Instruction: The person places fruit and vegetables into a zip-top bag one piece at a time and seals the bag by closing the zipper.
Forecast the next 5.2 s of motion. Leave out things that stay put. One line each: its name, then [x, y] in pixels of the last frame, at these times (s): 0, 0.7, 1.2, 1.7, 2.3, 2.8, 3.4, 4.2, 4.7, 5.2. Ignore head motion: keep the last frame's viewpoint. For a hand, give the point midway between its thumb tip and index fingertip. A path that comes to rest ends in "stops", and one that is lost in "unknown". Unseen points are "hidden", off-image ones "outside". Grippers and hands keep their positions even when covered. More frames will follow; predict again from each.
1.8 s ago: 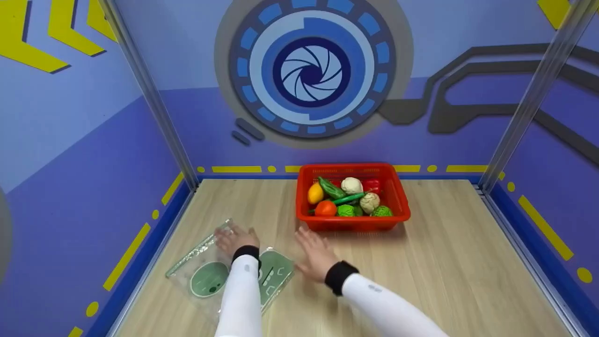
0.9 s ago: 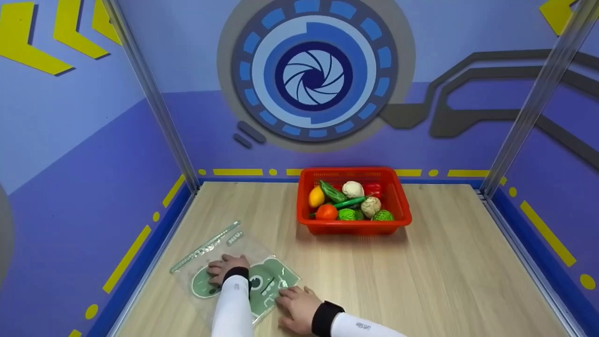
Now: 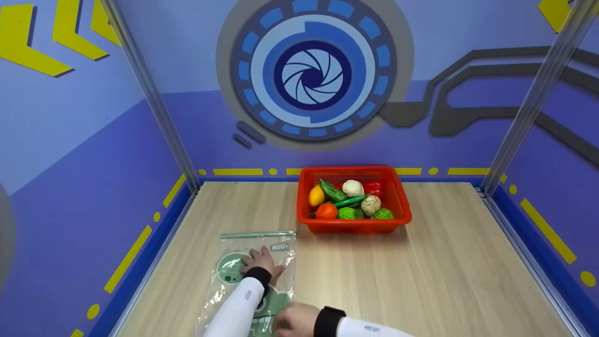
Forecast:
clear zip-top bag with green dinosaur print: [251, 284] [262, 277] [259, 277] [257, 277] [251, 283] [260, 279] [270, 271] [266, 263] stops
red plastic basket: [353, 199] [353, 199] [353, 199] [353, 199] [353, 199] [353, 199] [353, 199] [353, 199] [354, 200] [355, 214]
left hand: [278, 260] [307, 277] [310, 258] [304, 263] [291, 256] [277, 243] [278, 238] [280, 231] [280, 228] [281, 225]
right hand: [279, 332] [325, 266] [314, 276] [313, 267] [298, 271] [306, 264] [317, 251] [347, 219] [347, 226] [348, 243]

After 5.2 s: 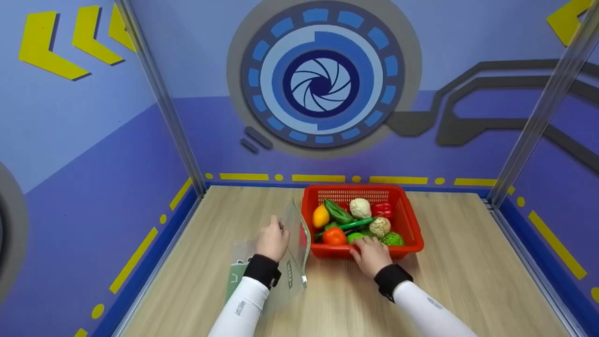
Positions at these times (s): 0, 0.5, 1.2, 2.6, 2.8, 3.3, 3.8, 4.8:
red plastic basket: [360, 222] [363, 240] [365, 254] stops
white cauliflower: [360, 208] [360, 208] [360, 208] [361, 235] [361, 235] [361, 237] [358, 230] [316, 214]
left hand: [286, 231] [292, 228] [296, 227] stops
right hand: [353, 251] [353, 276] [352, 294] [360, 236] [361, 237] [359, 241] [355, 232] [316, 210]

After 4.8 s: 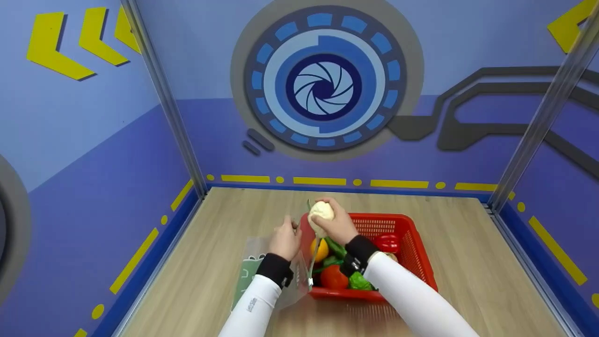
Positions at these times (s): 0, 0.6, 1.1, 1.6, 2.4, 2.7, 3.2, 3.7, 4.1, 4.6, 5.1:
white cauliflower: [322, 214] [311, 227] [307, 233] [305, 236] hidden hidden hidden hidden hidden hidden hidden
right hand: [318, 212] [310, 227] [306, 238] [307, 242] [304, 240] [303, 241] [317, 227] [345, 235] [363, 236] [387, 240] [389, 239]

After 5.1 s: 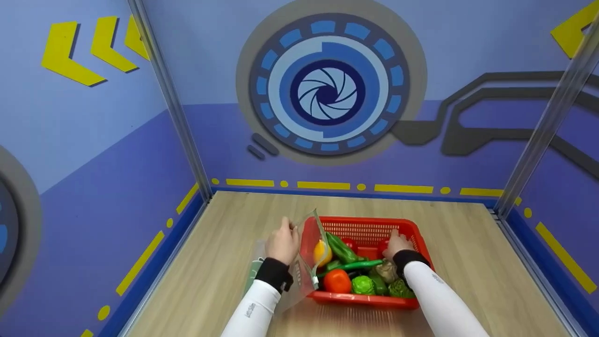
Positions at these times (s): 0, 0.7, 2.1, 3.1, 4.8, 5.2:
red bell pepper: [387, 247] [386, 247] [388, 235] [342, 216] hidden hidden
right hand: [393, 244] [390, 245] [390, 237] [342, 215] unknown

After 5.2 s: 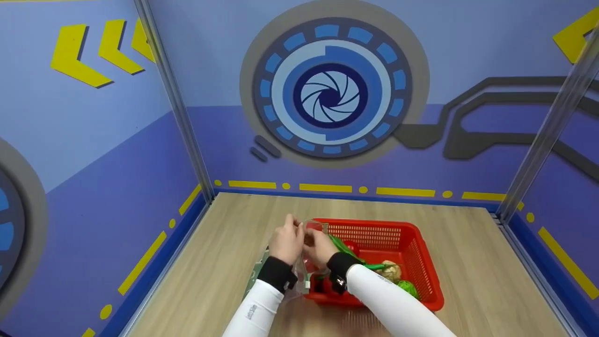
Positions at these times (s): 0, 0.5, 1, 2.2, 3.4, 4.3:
long thin green chili pepper: [369, 267] [369, 267] [369, 267] [369, 267] [350, 262] [340, 238]
right hand: [302, 243] [329, 232] [374, 232] [376, 266] [365, 266] [356, 255]

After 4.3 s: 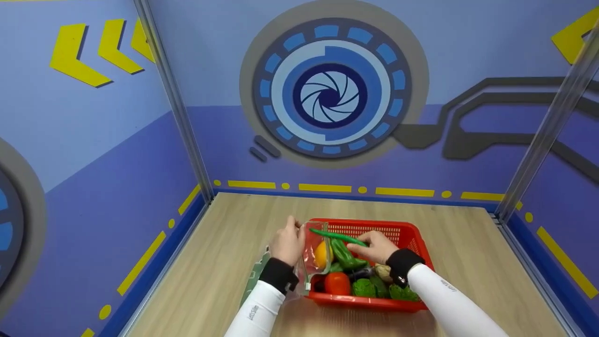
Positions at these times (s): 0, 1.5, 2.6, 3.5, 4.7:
right hand: [356, 254] [303, 242] [317, 232] [377, 244] [380, 273]

